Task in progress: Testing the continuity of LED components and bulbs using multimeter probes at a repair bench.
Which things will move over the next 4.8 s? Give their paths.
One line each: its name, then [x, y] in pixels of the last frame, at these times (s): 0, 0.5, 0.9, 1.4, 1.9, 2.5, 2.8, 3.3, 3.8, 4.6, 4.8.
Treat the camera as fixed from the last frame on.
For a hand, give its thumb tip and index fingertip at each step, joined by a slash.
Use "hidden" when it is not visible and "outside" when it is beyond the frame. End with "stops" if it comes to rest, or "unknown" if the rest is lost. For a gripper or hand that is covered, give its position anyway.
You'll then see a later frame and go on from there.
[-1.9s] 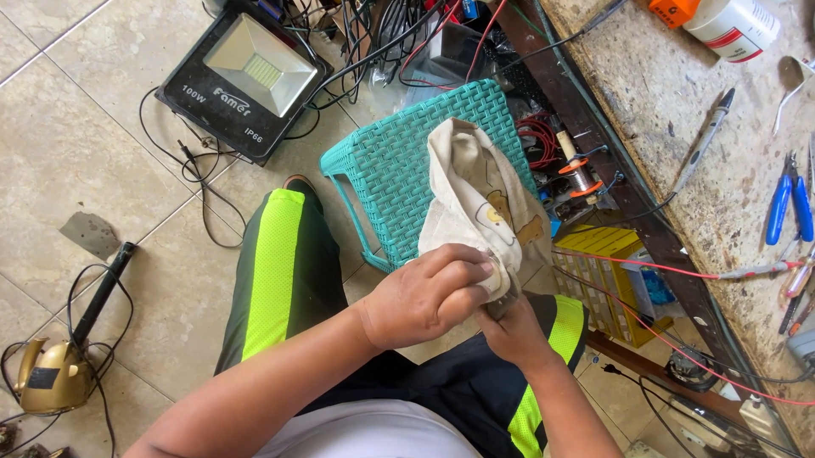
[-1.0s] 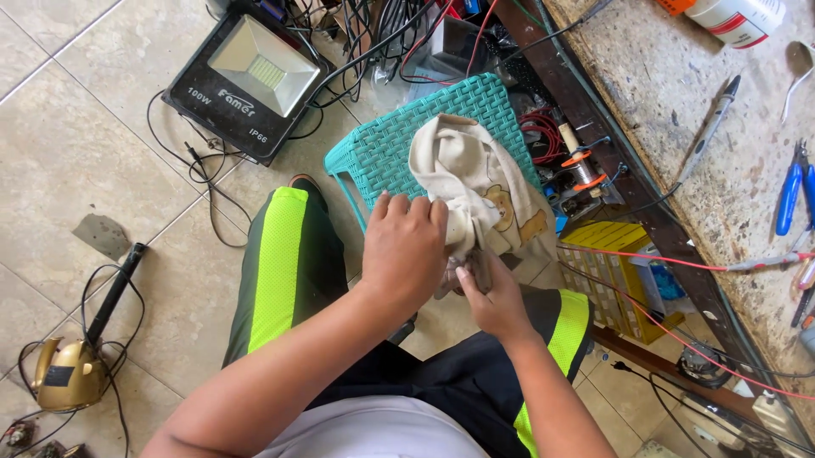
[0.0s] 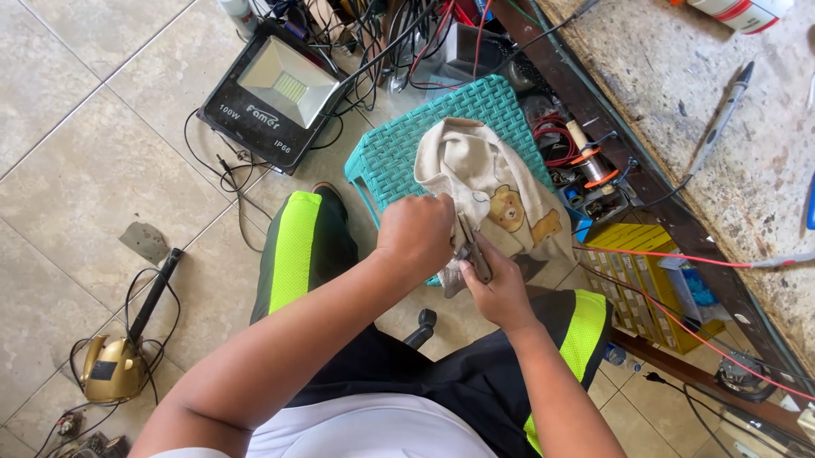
beige cloth with bear print: [489, 197] [483, 193] [482, 192] [481, 193] [480, 192] [487, 193] [491, 196] [495, 206] [494, 200] [481, 212] [481, 212]
metal locking pliers: [474, 252] [508, 271] [505, 269] [509, 267] [511, 264] [525, 273] [509, 271] [484, 242] [492, 228] [677, 312] [785, 328]
white cone-shaped bulb housing: hidden hidden hidden hidden [475, 240] [455, 208] [456, 194] [452, 169] [447, 159] [356, 120] [355, 106]
metal bulb screw base: hidden hidden hidden hidden hidden [533, 210] [502, 198] hidden hidden hidden [399, 115]
left hand: [438, 244]/[434, 224] [486, 282]/[476, 273] [478, 276]/[463, 255] [475, 266]/[456, 248] [468, 261]/[451, 241] [466, 231]/[449, 198] [478, 221]/[472, 181] [467, 192]/[458, 164] [453, 179]/[450, 152] [379, 132]/[361, 108] [383, 123]/[374, 106]
right hand: [463, 261]/[475, 227] [470, 264]/[477, 293] [472, 259]/[478, 281] [483, 262]/[485, 277] [488, 256]/[490, 272] [487, 256]/[492, 291] [480, 263]/[479, 289] [454, 245]/[466, 246] [470, 259]/[481, 259] [744, 354]/[677, 290] outside/[809, 322]

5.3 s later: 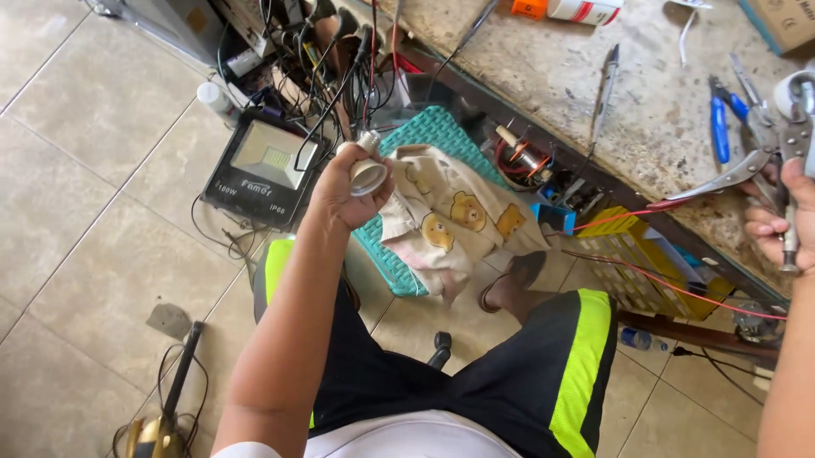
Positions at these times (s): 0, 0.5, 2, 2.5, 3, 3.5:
metal locking pliers: [768, 159] [730, 183] stops
white cone-shaped bulb housing: [365, 174] [334, 191] [557, 80] [557, 64] stops
metal bulb screw base: [368, 141] [338, 163] [597, 85] [600, 61] [597, 67] [597, 67]
short white wire: hidden hidden [623, 171] [644, 131] stops
left hand: [368, 148]/[376, 151] [339, 177]/[341, 174] [576, 91]/[582, 62] [590, 73]/[578, 24] [431, 221]/[376, 203] [403, 243]/[366, 259]

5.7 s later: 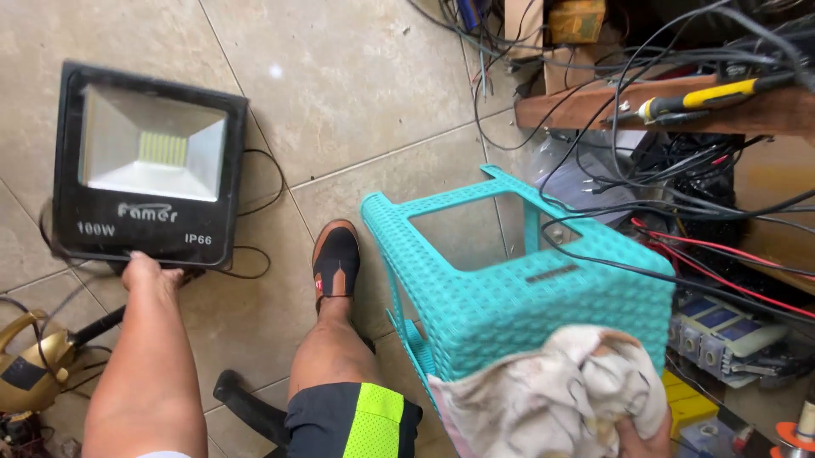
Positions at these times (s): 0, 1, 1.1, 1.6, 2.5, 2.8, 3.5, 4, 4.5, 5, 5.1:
beige cloth with bear print: [554, 401] [510, 83] [514, 114] [506, 126] stops
teal plastic stool: [522, 299] [471, 32] [484, 45] [503, 40] stops
left hand: [135, 245]/[145, 247] [475, 183]/[348, 142] [509, 213]/[370, 167] [451, 329]/[396, 288] outside/[624, 414] outside outside outside outside outside outside
right hand: [614, 409]/[649, 388] [462, 432]/[469, 418] [590, 378]/[564, 364] [560, 399]/[542, 386] outside/[632, 428] outside outside outside outside outside outside

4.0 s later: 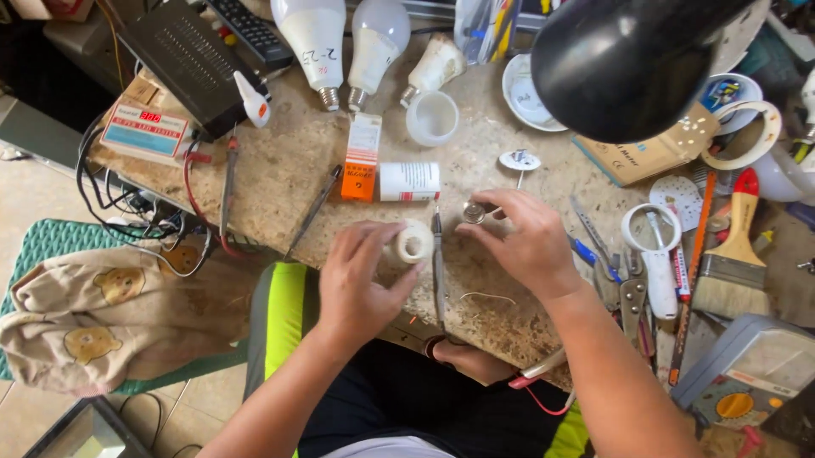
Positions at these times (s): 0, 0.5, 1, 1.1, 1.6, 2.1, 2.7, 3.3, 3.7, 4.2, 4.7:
metal locking pliers: [628, 305] [628, 305] [628, 305] [628, 305] [628, 305] [628, 305] [628, 305] [628, 305] [628, 305] [604, 320] [464, 347]
white cone-shaped bulb housing: [407, 247] [488, 209] [483, 214] stops
metal bulb screw base: [474, 212] [545, 177] [559, 171] [561, 172] [559, 182] [559, 186] [563, 175] [534, 190] stops
left hand: [418, 263]/[402, 226] [495, 228]/[493, 177] [563, 165]/[570, 150] [560, 162]/[566, 152] [557, 171]/[555, 165] [558, 172]/[557, 165] [558, 150]/[553, 149] [473, 313]/[467, 280] [459, 291]/[457, 280] [492, 350]/[489, 338] outside/[358, 412]
right hand: [462, 225]/[472, 195] [534, 190]/[561, 154] [550, 178]/[582, 151] [552, 177]/[582, 153] [543, 185]/[570, 158] [544, 187]/[566, 163] [545, 185]/[568, 159] [522, 314]/[529, 300] [567, 354]/[608, 348] [626, 353]/[642, 328] [454, 389]/[485, 350]

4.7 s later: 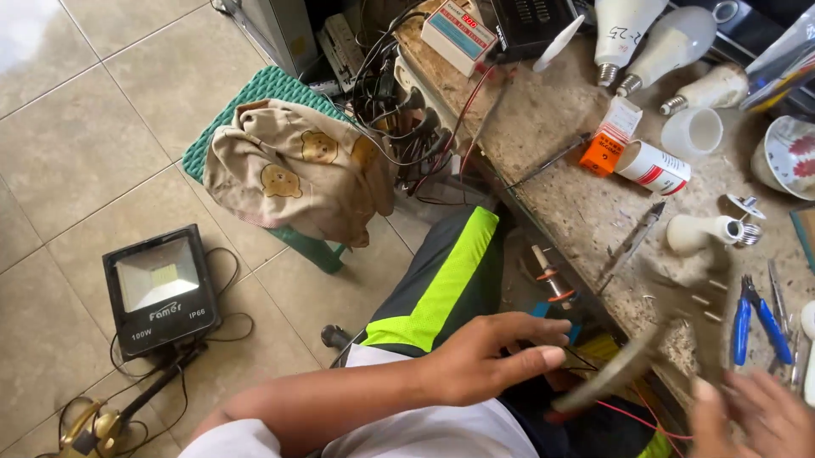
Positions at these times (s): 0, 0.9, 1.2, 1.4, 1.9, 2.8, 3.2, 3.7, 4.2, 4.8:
metal locking pliers: [675, 331] [355, 192] [283, 161] [291, 163] stops
short white wire: [667, 310] [667, 310] [667, 310] [667, 310] [681, 321] [721, 331] [727, 335] [695, 299] [691, 289] [691, 289]
red-tipped multimeter probe: [758, 411] [758, 411] [758, 411] [790, 414] [734, 388] [763, 373] [774, 380] [793, 393] [744, 382] [743, 373]
black-tipped grey multimeter probe: [633, 242] [633, 242] [633, 242] [633, 242] [633, 242] [633, 242] [633, 242] [633, 242] [653, 235] [611, 297]
right hand: [647, 362]/[701, 342] [549, 293]/[554, 284] [717, 399]/[759, 404] [747, 422]/[754, 409] [693, 361]/[715, 375] [727, 337]/[747, 354] [742, 342]/[755, 358] [774, 376]/[763, 358] [723, 362]/[741, 348] [722, 356]/[736, 339]

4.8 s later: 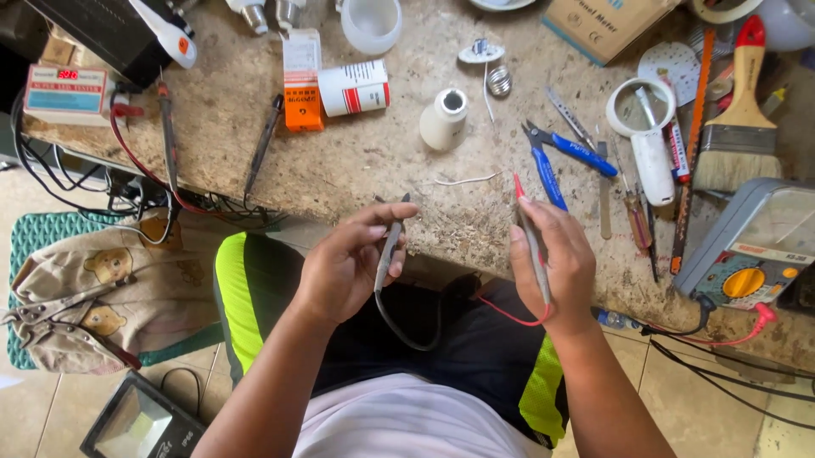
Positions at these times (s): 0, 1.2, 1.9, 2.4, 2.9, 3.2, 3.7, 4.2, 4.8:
red-tipped multimeter probe: [531, 239] [513, 238] stops
black-tipped grey multimeter probe: [391, 244] [406, 247] [408, 234] stops
left hand: [383, 234]/[407, 207] [425, 240]/[417, 218] [423, 224]/[420, 205] stops
right hand: [514, 230]/[519, 204] [505, 222]/[504, 205] stops

